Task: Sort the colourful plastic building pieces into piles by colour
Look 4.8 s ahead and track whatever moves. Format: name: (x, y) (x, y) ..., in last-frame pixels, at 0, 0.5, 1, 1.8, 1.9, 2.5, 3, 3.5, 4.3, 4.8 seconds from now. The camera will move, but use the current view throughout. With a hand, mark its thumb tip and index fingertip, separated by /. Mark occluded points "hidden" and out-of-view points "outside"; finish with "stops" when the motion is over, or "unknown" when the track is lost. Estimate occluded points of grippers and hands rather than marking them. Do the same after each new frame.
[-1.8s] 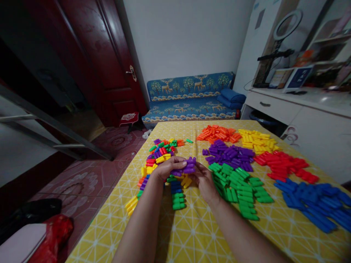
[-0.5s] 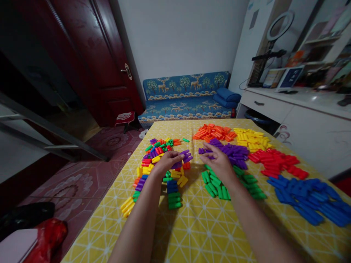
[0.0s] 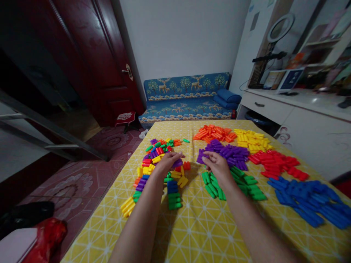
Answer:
purple building piece: (178, 163) (184, 153) (194, 158) (211, 151) (212, 145) hidden hidden hidden hidden hidden
orange building piece: (187, 166) (187, 166) (187, 166) (187, 166) (187, 166) (186, 166) (186, 167) (185, 166) (186, 165) (200, 141)
left hand: (183, 151)/(184, 157) (168, 142)/(182, 145) (192, 156)/(190, 149) (193, 178)/(190, 164) (193, 177)/(190, 163) (177, 170)/(182, 164) (178, 171)/(179, 161) (174, 158)/(175, 154) (181, 161)/(179, 158) (177, 159)/(176, 157)
right hand: (202, 157)/(203, 154) (205, 155)/(208, 146) (194, 163)/(189, 154) (207, 152)/(207, 144) (210, 147)/(209, 141) (189, 173)/(180, 162) (186, 167)/(184, 162) (186, 166)/(185, 159) (183, 166)/(185, 157) (200, 142)/(201, 138)

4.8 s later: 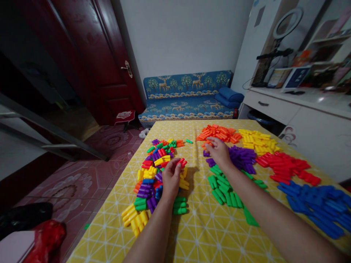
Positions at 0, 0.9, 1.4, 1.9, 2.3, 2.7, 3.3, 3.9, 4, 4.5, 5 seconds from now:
red building piece: (183, 163) (183, 160) (265, 154) hidden hidden hidden hidden hidden hidden hidden hidden
pile of blue pieces: (317, 207) (317, 207) (317, 207) (317, 207) (333, 210) (340, 216) (340, 219) stops
left hand: (182, 163)/(180, 160) (185, 165)/(180, 156) (188, 167)/(186, 163) (188, 167)/(186, 162) (186, 167)/(185, 164) (186, 167)/(185, 164) (186, 166)/(186, 164) (187, 163)/(190, 163) (187, 159)/(192, 161) (180, 149)/(185, 141) (189, 150)/(188, 146)
right hand: (205, 144)/(206, 140) (185, 165)/(182, 158) (269, 157)/(269, 153) (301, 171)/(302, 168) (288, 190)/(294, 182) (294, 199)/(297, 189) (262, 183)/(258, 181) (190, 183)/(187, 174) (190, 183)/(187, 174) (189, 183)/(185, 176) (192, 177)/(192, 169)

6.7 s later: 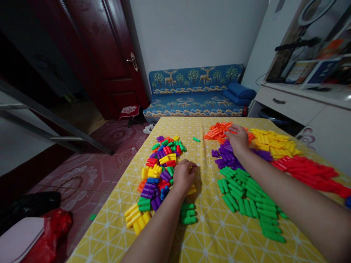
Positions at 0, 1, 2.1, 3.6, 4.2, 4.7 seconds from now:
pile of mixed-colour pieces: (157, 174) (157, 174) (173, 170) (179, 172) (181, 165) (176, 161)
left hand: (194, 168)/(198, 167) (194, 157)/(199, 157) (188, 150)/(188, 145) (173, 207)/(162, 171) (202, 180)/(202, 164) (200, 181)/(199, 166)
right hand: (225, 131)/(229, 125) (195, 173)/(196, 165) (195, 172)/(195, 164) (200, 168)/(198, 159) (205, 168)/(204, 159) (189, 133)/(193, 133)

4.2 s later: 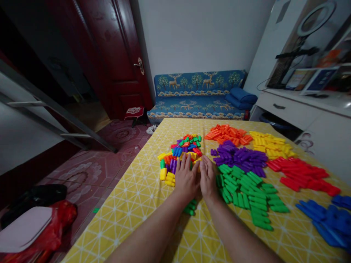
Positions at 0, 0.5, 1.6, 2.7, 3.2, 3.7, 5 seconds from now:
yellow building piece: hidden hidden (192, 158) (226, 149) (273, 142) hidden hidden
left hand: (200, 175)/(201, 160) (198, 175)/(198, 162) (196, 169)/(197, 169) (185, 162)/(186, 158) (190, 164)/(190, 157) (190, 172)/(194, 161) (187, 173)/(191, 155)
right hand: (203, 163)/(203, 156) (190, 133)/(193, 133) (191, 161)/(191, 156) (226, 144)/(225, 147) (269, 129)/(271, 128) (192, 172)/(192, 163) (196, 170)/(195, 165)

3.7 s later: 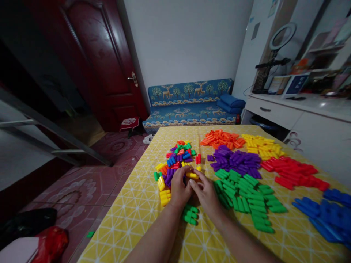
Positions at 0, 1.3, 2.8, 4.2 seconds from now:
yellow building piece: (192, 175) (197, 177) (198, 177) (201, 172)
left hand: (188, 180)/(191, 169) (186, 181)/(188, 163) (191, 176)/(195, 176) (189, 175)/(195, 175)
right hand: (191, 180)/(190, 171) (195, 177)/(193, 173) (195, 178)/(192, 174) (204, 173)/(201, 170)

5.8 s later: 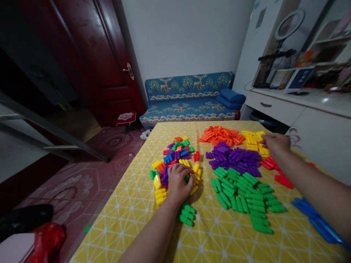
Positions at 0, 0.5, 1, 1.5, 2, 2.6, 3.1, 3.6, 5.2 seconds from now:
yellow building piece: hidden hidden hidden (195, 180) (193, 182) (194, 175) (197, 167) (201, 173) (274, 140)
left hand: (193, 176)/(195, 174) (194, 176)/(195, 172) (188, 178)/(191, 170) (181, 173)/(186, 170) (177, 168)/(181, 163) (189, 172)/(189, 168) (193, 175)/(192, 167) (186, 170)/(186, 166) (188, 173)/(193, 170)
right hand: (258, 128)/(262, 133) (257, 137)/(262, 139) (197, 193)/(190, 167) (194, 183)/(188, 176) (192, 187)/(187, 180) (192, 174)/(190, 172) (198, 168)/(194, 168) (195, 173)/(196, 166) (269, 136)/(277, 139)

